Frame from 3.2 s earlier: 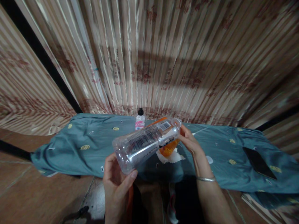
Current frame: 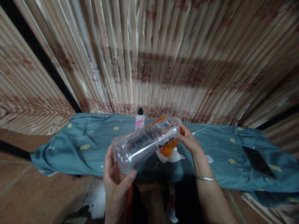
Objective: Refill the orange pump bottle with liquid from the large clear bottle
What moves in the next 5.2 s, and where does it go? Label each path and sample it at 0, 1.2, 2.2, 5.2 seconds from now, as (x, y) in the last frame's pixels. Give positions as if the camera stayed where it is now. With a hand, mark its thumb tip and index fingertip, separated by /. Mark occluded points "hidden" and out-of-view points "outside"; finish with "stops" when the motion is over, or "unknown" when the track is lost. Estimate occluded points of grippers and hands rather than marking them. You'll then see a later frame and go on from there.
left hand: (136, 166)/(116, 142) (135, 167)/(117, 144) (132, 170)/(117, 144) unknown

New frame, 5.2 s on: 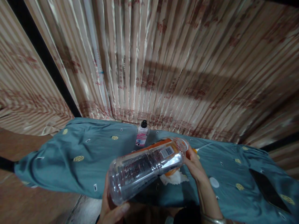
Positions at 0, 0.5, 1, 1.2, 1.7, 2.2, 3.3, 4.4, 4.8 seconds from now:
right hand: (175, 153)/(175, 140) (177, 152)/(174, 139) (177, 151)/(174, 139) (177, 151)/(174, 139) (177, 152)/(174, 139) (177, 150)/(174, 139) (174, 152)/(174, 139) (176, 150)/(175, 136) (177, 150)/(179, 134)

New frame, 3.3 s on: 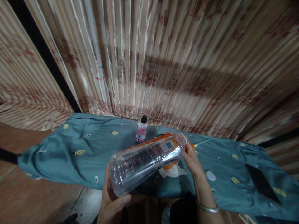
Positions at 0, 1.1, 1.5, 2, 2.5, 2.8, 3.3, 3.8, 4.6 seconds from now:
right hand: (173, 146)/(173, 134) (175, 145)/(174, 132) (176, 145)/(179, 129) (177, 153)/(180, 131) (195, 141)/(189, 138) (197, 140)/(189, 141) (178, 156)/(178, 135) (173, 157)/(175, 136) (170, 156)/(173, 137)

